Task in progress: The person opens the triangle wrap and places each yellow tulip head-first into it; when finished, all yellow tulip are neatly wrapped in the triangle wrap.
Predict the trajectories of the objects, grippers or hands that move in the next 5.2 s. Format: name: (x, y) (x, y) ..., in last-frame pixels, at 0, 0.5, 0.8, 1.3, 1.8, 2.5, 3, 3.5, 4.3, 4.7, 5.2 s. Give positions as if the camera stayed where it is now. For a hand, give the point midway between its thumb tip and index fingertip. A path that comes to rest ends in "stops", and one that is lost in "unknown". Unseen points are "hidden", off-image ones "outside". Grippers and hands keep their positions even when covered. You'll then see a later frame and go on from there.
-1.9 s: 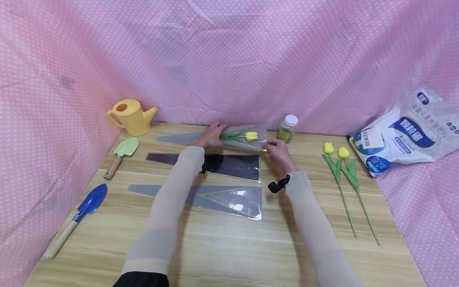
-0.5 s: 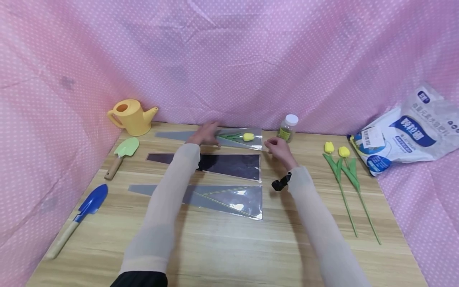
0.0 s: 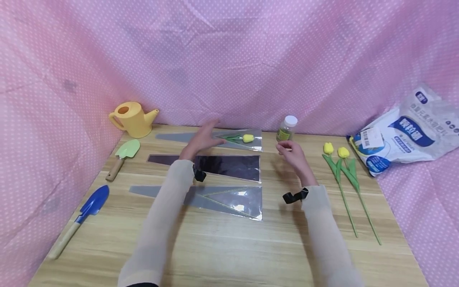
left hand: (221, 130) (234, 153) (240, 171) unknown
right hand: (277, 145) (268, 162) (262, 169) (260, 173) (260, 172) (258, 171) (254, 166) (256, 165) (257, 163) (254, 159) (252, 158)

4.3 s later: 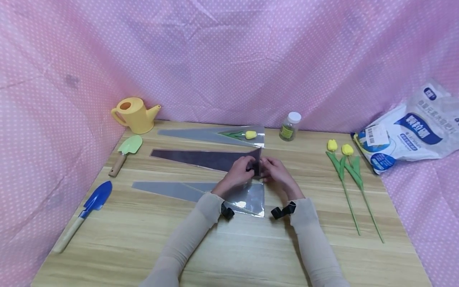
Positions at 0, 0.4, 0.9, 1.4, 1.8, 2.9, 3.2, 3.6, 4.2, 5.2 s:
left hand: (253, 167) (254, 166) (251, 166) (247, 166) (246, 167) (244, 163) stops
right hand: (259, 160) (257, 157) (254, 155) (253, 153) (251, 152) (255, 158) (256, 159) (257, 161) (262, 165) (285, 157)

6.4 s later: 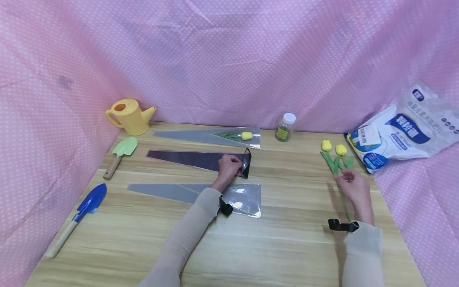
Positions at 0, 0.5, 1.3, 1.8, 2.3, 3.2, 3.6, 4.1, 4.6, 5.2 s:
yellow tulip with green stem: (335, 175) (336, 178) (336, 178) (336, 175) (330, 172) (322, 167) (316, 165) (309, 160) (305, 155) (305, 154)
right hand: (340, 175) (341, 186) (340, 189) (338, 184) (329, 180) (318, 175) (311, 172) (302, 165) (297, 157) (295, 154)

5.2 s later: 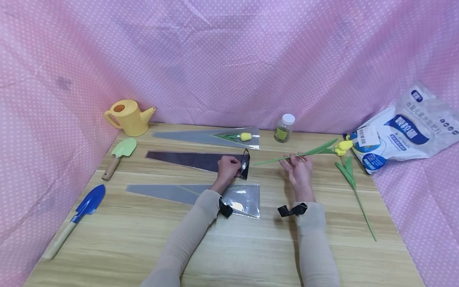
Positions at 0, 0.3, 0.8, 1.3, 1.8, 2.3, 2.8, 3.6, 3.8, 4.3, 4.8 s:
yellow tulip with green stem: (303, 155) (302, 155) (297, 154) (298, 155) (294, 155) (290, 155) (283, 154) (280, 155) (279, 155) (272, 156) (271, 156)
right hand: (295, 154) (294, 154) (288, 152) (289, 153) (286, 154) (280, 154) (282, 152) (280, 151) (283, 150) (274, 152) (283, 152)

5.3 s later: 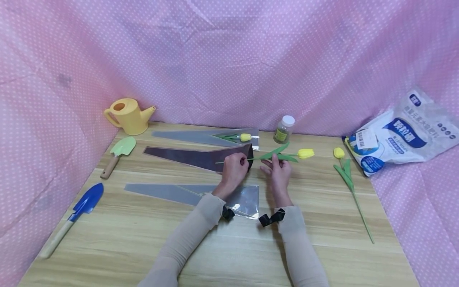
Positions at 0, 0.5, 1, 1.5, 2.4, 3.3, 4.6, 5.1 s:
yellow tulip with green stem: (263, 158) (260, 158) (256, 158) (256, 157) (253, 158) (245, 158) (237, 158) (237, 159)
right hand: (274, 154) (278, 155) (273, 155) (270, 154) (273, 156) (269, 158) (261, 160) (262, 160)

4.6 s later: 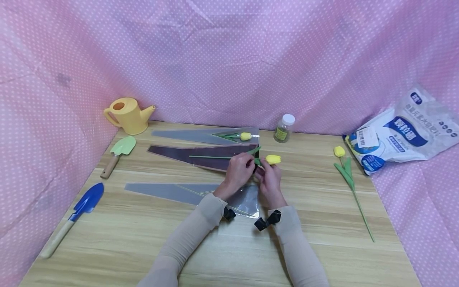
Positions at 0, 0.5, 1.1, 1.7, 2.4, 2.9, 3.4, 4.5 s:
yellow tulip with green stem: (237, 157) (237, 158) (240, 158) (243, 158) (242, 157) (237, 157) (227, 158) (216, 158)
left hand: (253, 162) (254, 158) (224, 157) (221, 157) stops
right hand: (261, 159) (263, 159) (266, 159) (269, 158) (280, 154) (278, 154) (271, 156) (262, 159)

